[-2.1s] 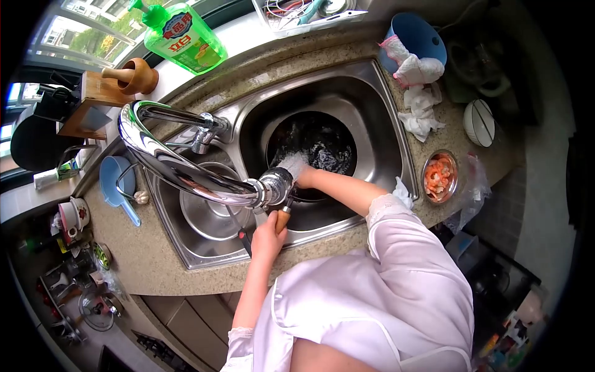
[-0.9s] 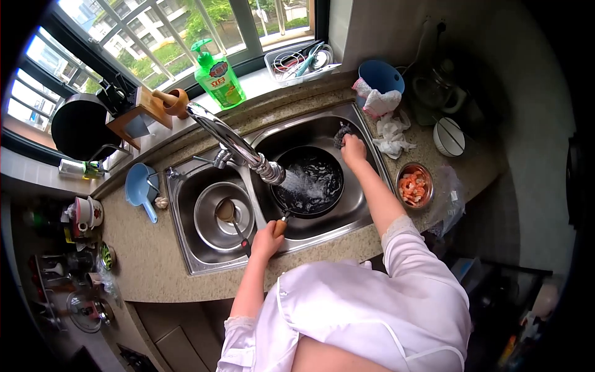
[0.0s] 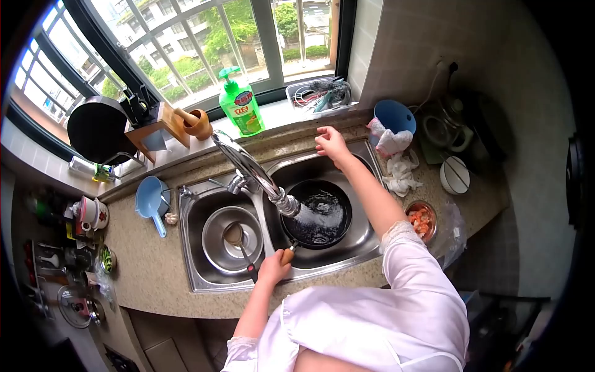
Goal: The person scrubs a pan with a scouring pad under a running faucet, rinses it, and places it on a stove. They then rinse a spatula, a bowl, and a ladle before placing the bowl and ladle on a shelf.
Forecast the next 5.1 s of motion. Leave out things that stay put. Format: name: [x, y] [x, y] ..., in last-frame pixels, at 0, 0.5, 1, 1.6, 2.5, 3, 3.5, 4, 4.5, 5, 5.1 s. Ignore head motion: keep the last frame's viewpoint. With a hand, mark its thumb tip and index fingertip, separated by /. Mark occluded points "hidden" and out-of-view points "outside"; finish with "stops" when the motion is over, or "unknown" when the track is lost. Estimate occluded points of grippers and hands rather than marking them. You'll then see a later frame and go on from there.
black pan with wooden handle: [315, 214] [313, 216] [318, 214] [318, 214] [319, 213] [316, 216] [319, 223] [349, 212] [375, 223] [352, 259] [343, 265]
left hand: [289, 264]/[284, 255] [288, 262]/[282, 257] [280, 236]/[287, 235] [272, 217]/[273, 203] [225, 174]/[217, 170] [311, 246]/[317, 254] [353, 256]/[362, 263] [394, 282]/[407, 279] [434, 300]/[441, 290] [397, 316]/[409, 310] [388, 320]/[400, 314]
right hand: [316, 139]/[320, 132] [297, 208]/[293, 209] [294, 240]/[291, 248] [284, 207]/[277, 204] [324, 244]/[327, 248] [324, 252]/[327, 254] [346, 270]/[349, 266] [395, 287]/[403, 273] [433, 294]/[440, 284] [396, 313]/[405, 298] [383, 319]/[392, 307]

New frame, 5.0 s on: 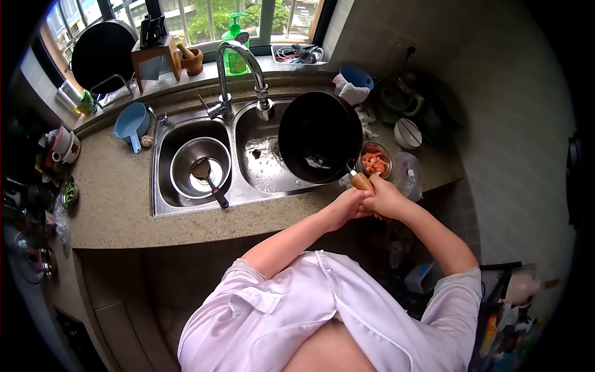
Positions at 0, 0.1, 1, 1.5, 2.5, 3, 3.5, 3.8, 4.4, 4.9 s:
black pan with wooden handle: [320, 137] [313, 140] [266, 153] [273, 155] [270, 152] [267, 122] [271, 139] [265, 138] [265, 150] [267, 151]
left hand: [367, 192]/[377, 195] [359, 194]/[369, 197] [237, 156]/[237, 159] [200, 110]/[203, 99] [309, 226]/[309, 229] [303, 196]/[304, 193] [303, 218]/[302, 212] [295, 212]/[293, 208] [278, 222]/[280, 218] [259, 227]/[264, 212]
right hand: [365, 200]/[371, 188] [353, 202]/[360, 194] [287, 226]/[292, 217] [285, 235]/[293, 224] [287, 228]/[292, 219] [286, 200]/[290, 188] [285, 222]/[289, 208] [279, 217]/[283, 205] [263, 225]/[270, 213] [251, 235]/[260, 222]

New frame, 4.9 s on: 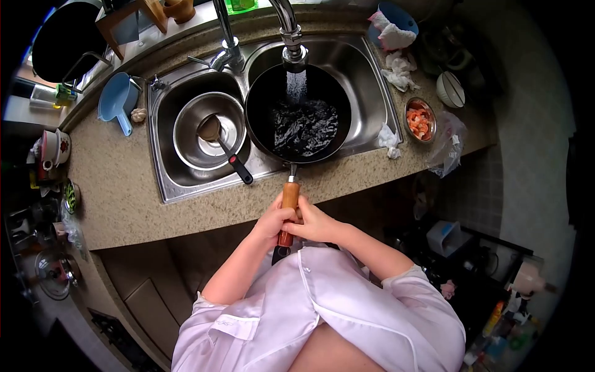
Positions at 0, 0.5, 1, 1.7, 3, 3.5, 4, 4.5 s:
black pan with wooden handle: [298, 114] [294, 113] [290, 113] [290, 113] [315, 114] [331, 102] [363, 88] [425, 77]
left hand: [297, 218]/[299, 193] [296, 217]/[291, 198] [293, 216]/[287, 193] [292, 215]/[288, 196] [315, 201]/[309, 185] [297, 186]/[301, 185] [341, 182]/[336, 185] [407, 197]/[401, 203]
right hand: [288, 228]/[295, 206] [334, 128]/[331, 126] [333, 134]/[332, 136] [329, 111]/[325, 107] [311, 163]/[298, 174] [294, 169]/[284, 170] [327, 163]/[329, 168] [391, 177]/[398, 182]

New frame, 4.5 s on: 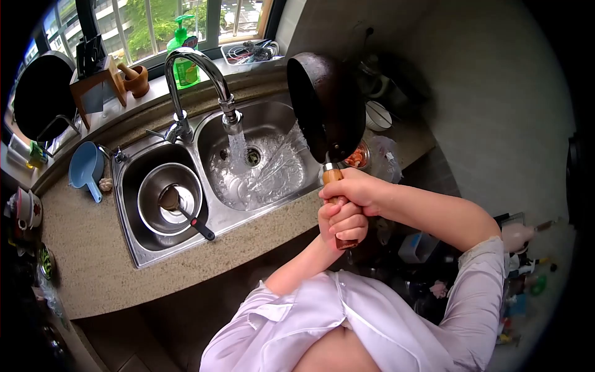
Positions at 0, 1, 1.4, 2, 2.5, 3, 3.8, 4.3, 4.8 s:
black pan with wooden handle: [325, 108] [386, 131] [179, 355] hidden hidden hidden hidden hidden hidden
left hand: [337, 201]/[333, 207] [386, 319]/[374, 321] outside unknown
right hand: [322, 193]/[329, 196] [367, 296]/[367, 284] outside unknown

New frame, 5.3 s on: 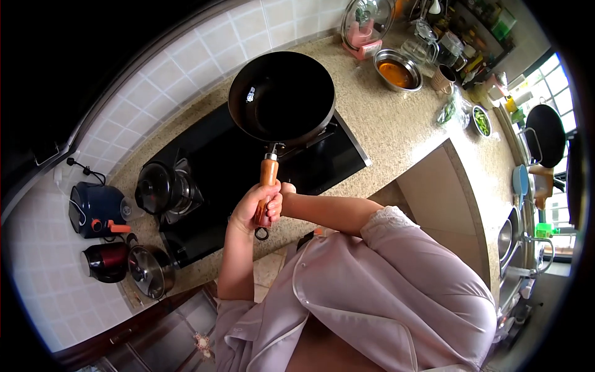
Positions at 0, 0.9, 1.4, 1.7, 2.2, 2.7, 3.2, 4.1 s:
spatula with black handle: hidden hidden [500, 254] [500, 254] [501, 253] [513, 269] [513, 292] [513, 289]
left hand: [276, 186]/[278, 189] [372, 234]/[378, 238] [468, 272]/[467, 275] [497, 272]/[495, 273] [515, 276]/[514, 276] [526, 271]/[526, 270] [525, 273]/[525, 272] [519, 260]/[518, 258]
right hand: [276, 202]/[280, 204] [413, 254]/[415, 252] [457, 301]/[456, 303] [480, 298]/[479, 299] [503, 267]/[504, 266] [512, 292]/[513, 285] [510, 310]/[512, 305] [511, 307]/[511, 300]

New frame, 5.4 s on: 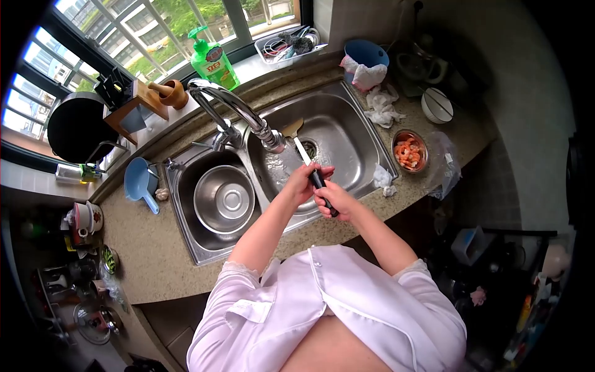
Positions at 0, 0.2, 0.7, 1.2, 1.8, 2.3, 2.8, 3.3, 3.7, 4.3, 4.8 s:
spatula with black handle: [308, 162] [298, 176] [294, 168] [276, 161] [285, 179] [292, 172] [283, 183] [282, 180] [276, 176] [292, 187] [291, 184]
small crumpled white cloth: [383, 179] [383, 179] [383, 179] [383, 175] [387, 172] [315, 171] [287, 155] [283, 167] [272, 175] [298, 163] [288, 186]
left hand: [312, 160]/[316, 166] [288, 151]/[295, 154] [298, 166]/[304, 172] [281, 151]/[288, 153] [292, 185]/[292, 193] [303, 186]/[299, 189] [294, 199]/[291, 202] [294, 191]/[292, 194] [287, 187]/[286, 193] [290, 196]/[291, 205] [297, 202]/[291, 197]
right hand: [316, 193]/[317, 193] [311, 208]/[310, 206] [294, 193]/[293, 194] [372, 191]/[375, 184] [396, 172]/[395, 167] [324, 168]/[322, 165] [282, 154]/[284, 148] [278, 163]/[280, 160] [272, 176]/[270, 170] [295, 163]/[298, 159] [284, 186]/[289, 182]

